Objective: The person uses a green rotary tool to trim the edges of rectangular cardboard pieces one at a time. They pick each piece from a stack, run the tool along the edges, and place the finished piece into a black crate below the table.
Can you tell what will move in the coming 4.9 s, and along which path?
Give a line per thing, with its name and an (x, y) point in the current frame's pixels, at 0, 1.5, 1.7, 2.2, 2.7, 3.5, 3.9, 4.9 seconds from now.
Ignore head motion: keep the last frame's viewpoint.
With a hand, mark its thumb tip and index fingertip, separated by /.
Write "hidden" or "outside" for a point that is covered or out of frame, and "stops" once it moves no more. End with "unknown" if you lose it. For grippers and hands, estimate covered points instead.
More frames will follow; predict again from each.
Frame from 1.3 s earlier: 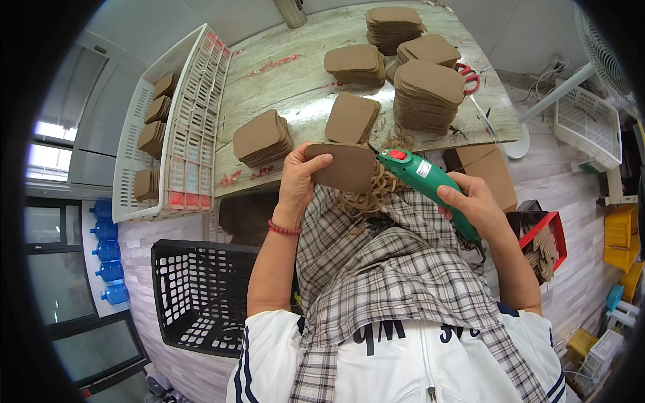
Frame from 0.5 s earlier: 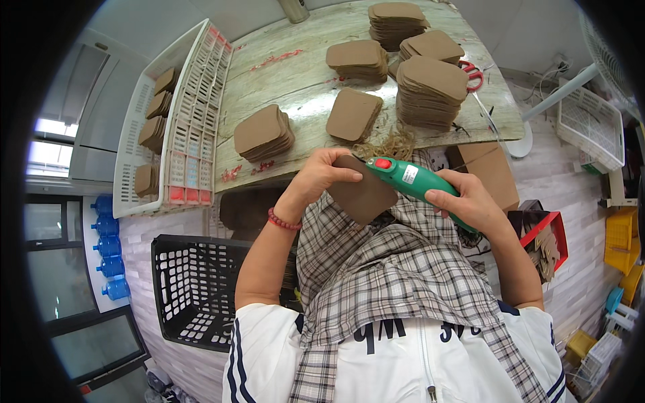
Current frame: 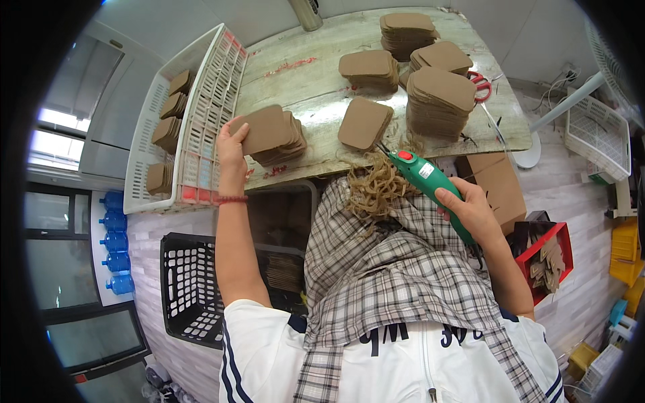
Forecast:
green rotary cutting tool: (430, 182) (439, 185) (436, 184) (431, 167) (432, 159) (451, 154) (446, 172) (434, 186)
brown cardboard piece: (258, 129) (275, 130) stops
brown cardboard piece: (364, 123) (364, 123) (370, 117) (347, 102) (361, 102) (380, 129) (374, 143) (350, 168)
left hand: (249, 125)/(244, 116) (363, 134)/(344, 122) (362, 130)/(347, 123) (354, 117)/(347, 104) (369, 116)/(361, 105) (381, 142)/(373, 124) (367, 153)/(368, 133) (341, 155)/(340, 148)
right hand: (439, 191)/(435, 193) (443, 197)/(443, 199) (440, 195)/(440, 198) (438, 183)/(437, 180) (437, 176)/(436, 173) (461, 168)/(455, 170) (456, 187)/(454, 183) (448, 194)/(444, 200)

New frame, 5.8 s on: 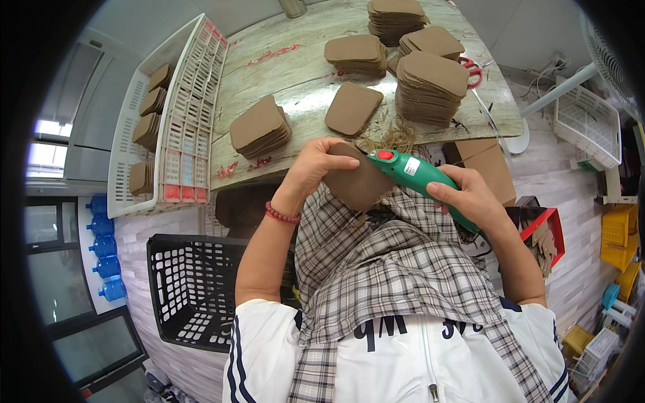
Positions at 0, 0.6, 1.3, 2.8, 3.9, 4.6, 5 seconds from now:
green rotary cutting tool: (414, 174) (419, 164) (427, 170) (422, 144) (438, 161) (429, 167) (424, 179)
brown cardboard piece: (359, 177) (326, 163) (257, 116) (254, 120) stops
brown cardboard piece: (354, 108) (354, 108) (354, 108) (345, 87) (358, 133) (350, 158) (344, 167)
left hand: (356, 163)/(357, 153) (314, 145)/(315, 136) (237, 112)/(218, 105) (349, 100)/(339, 90) (347, 142)/(347, 123) (339, 155)/(339, 142) (334, 151)/(333, 143)
right hand: (429, 186)/(430, 190) (433, 176)/(430, 175) (441, 182)/(438, 185) (428, 158)/(425, 158) (450, 173)/(446, 173) (443, 177)/(440, 179) (438, 186)/(438, 192)

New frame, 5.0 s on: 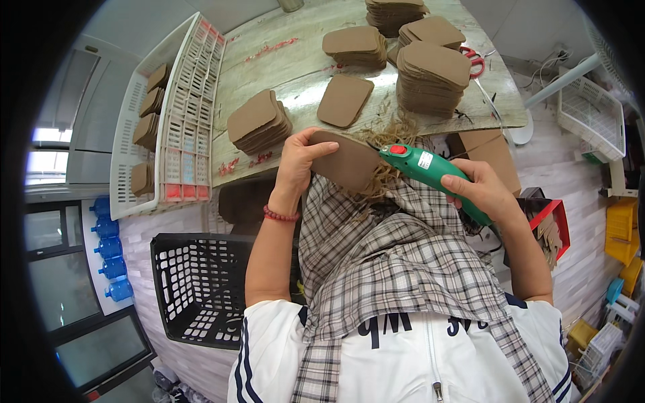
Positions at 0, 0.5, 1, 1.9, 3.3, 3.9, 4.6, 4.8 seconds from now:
green rotary cutting tool: (428, 171) (421, 172) (403, 168) (425, 163) (429, 134) (443, 133) (434, 154) (434, 154)
brown cardboard piece: (346, 161) (362, 178) (352, 189) (253, 116) stops
brown cardboard piece: (345, 101) (345, 101) (345, 101) (345, 101) (356, 91) (365, 114) (376, 150) (369, 154)
left hand: (335, 144)/(335, 137) (358, 162)/(357, 152) (353, 175)/(355, 162) (331, 105)/(316, 90) (363, 102)/(351, 89) (365, 127)/(358, 111) (368, 159)/(369, 140) (358, 158)/(358, 140)
right hand: (443, 179)/(442, 184) (434, 182)/(433, 183) (416, 179)/(418, 181) (436, 176)/(433, 179) (436, 150)/(432, 151) (456, 146)/(449, 150) (447, 167)/(443, 165) (447, 165)/(442, 167)

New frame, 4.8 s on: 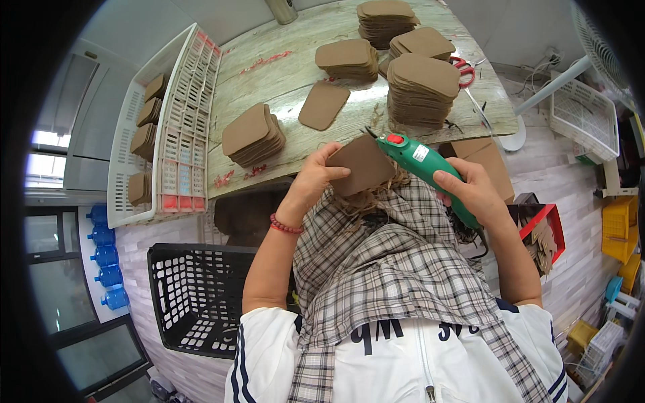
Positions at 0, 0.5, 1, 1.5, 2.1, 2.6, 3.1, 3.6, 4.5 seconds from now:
green rotary cutting tool: (423, 164) (422, 175) (418, 180) (410, 179) (415, 170) (422, 170) (418, 157) (416, 150) (433, 142)
brown cardboard piece: (360, 165) (336, 167) (347, 178) (353, 192) (239, 124) (245, 127) stops
brown cardboard piece: (324, 105) (324, 105) (324, 105) (324, 105) (324, 105) (327, 102) (321, 96) (334, 101) (359, 128)
left hand: (350, 169)/(350, 152) (325, 152)/(323, 144) (340, 163)/(339, 153) (353, 179)/(358, 160) (224, 121)/(218, 111) (322, 117)/(305, 102) (327, 110)/(318, 101) (342, 113)/(333, 101) (357, 141)/(354, 124)
right hand: (436, 174)/(432, 177) (437, 183)/(433, 187) (432, 188)/(431, 193) (423, 188)/(422, 192) (427, 179)/(422, 185) (432, 180)/(429, 186) (425, 169)/(423, 172) (423, 164)/(420, 166) (444, 154)/(438, 159)

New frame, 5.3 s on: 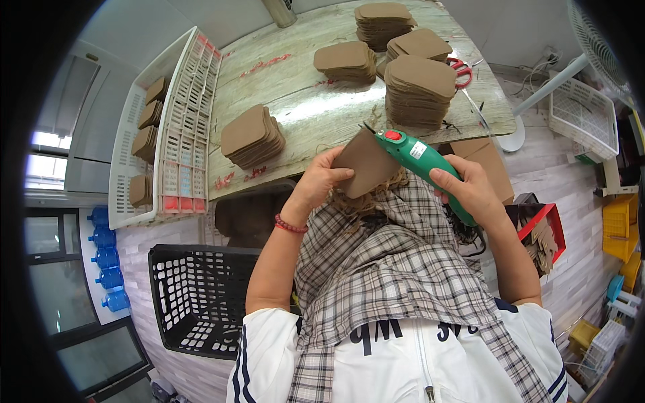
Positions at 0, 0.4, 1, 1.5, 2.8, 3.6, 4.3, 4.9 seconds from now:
green rotary cutting tool: (420, 161) (423, 172) (415, 180) (397, 177) (418, 176) (370, 113) (349, 106) (336, 106)
brown cardboard piece: (365, 162) (336, 162) (349, 179) (357, 199) (261, 150) (290, 134) (291, 141) (297, 147)
stack of trimmed cardboard pieces: (252, 138) (252, 138) (252, 138) (252, 138) (264, 154) (283, 126) (289, 128) (293, 130)
left hand: (353, 172)/(358, 150) (325, 153)/(322, 145) (341, 164)/(341, 155) (355, 184)/(359, 171) (261, 159)/(261, 153) (291, 139)/(253, 97) (297, 141)/(262, 95) (306, 145)/(266, 100)
right hand: (433, 173)/(430, 173) (436, 179)/(433, 184) (427, 189)/(427, 192) (411, 185)/(411, 189) (428, 182)/(426, 187) (366, 116)/(379, 124) (342, 110)/(359, 119) (327, 108)/(343, 113)

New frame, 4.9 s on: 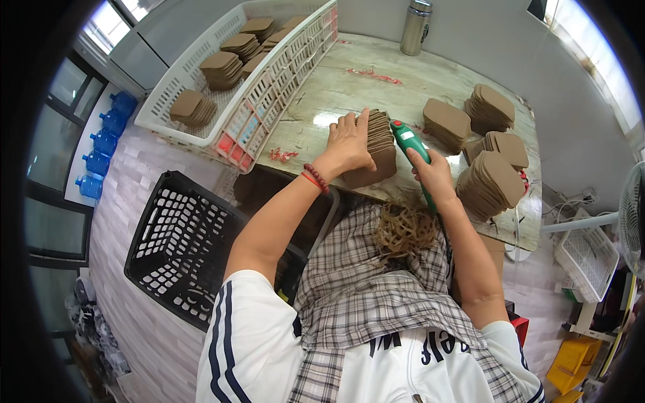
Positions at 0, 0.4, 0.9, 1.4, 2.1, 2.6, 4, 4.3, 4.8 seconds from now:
green rotary cutting tool: (415, 153) (435, 165) (471, 209) (474, 219) (466, 225) (461, 227) (457, 264) (458, 262) (454, 254)
brown cardboard piece: (372, 167) (324, 149) (232, 283) hidden hidden hidden hidden hidden hidden
stack of trimmed cardboard pieces: (370, 149) (313, 134) (225, 286) (247, 290) (255, 284) (252, 286) hidden hidden hidden
stack of untrimmed cardboard pieces: (445, 125) (445, 125) (445, 125) (445, 125) (445, 125) (445, 125) (445, 125) (437, 135) (406, 150)
left hand: (372, 167)/(364, 110) (319, 146)/(289, 99) (229, 281)/(203, 289) (255, 288)/(229, 302) (267, 283)/(231, 295) (263, 287)/(230, 301) (437, 111)/(442, 86) (435, 134)/(428, 118) (396, 156)/(377, 132)
right hand: (409, 151)/(415, 161) (437, 168)/(438, 176) (478, 213)/(473, 221) (480, 227)/(474, 234) (472, 231)/(466, 237) (468, 234)/(463, 240) (453, 278)/(461, 270) (454, 276)/(462, 267) (452, 271)/(457, 263)

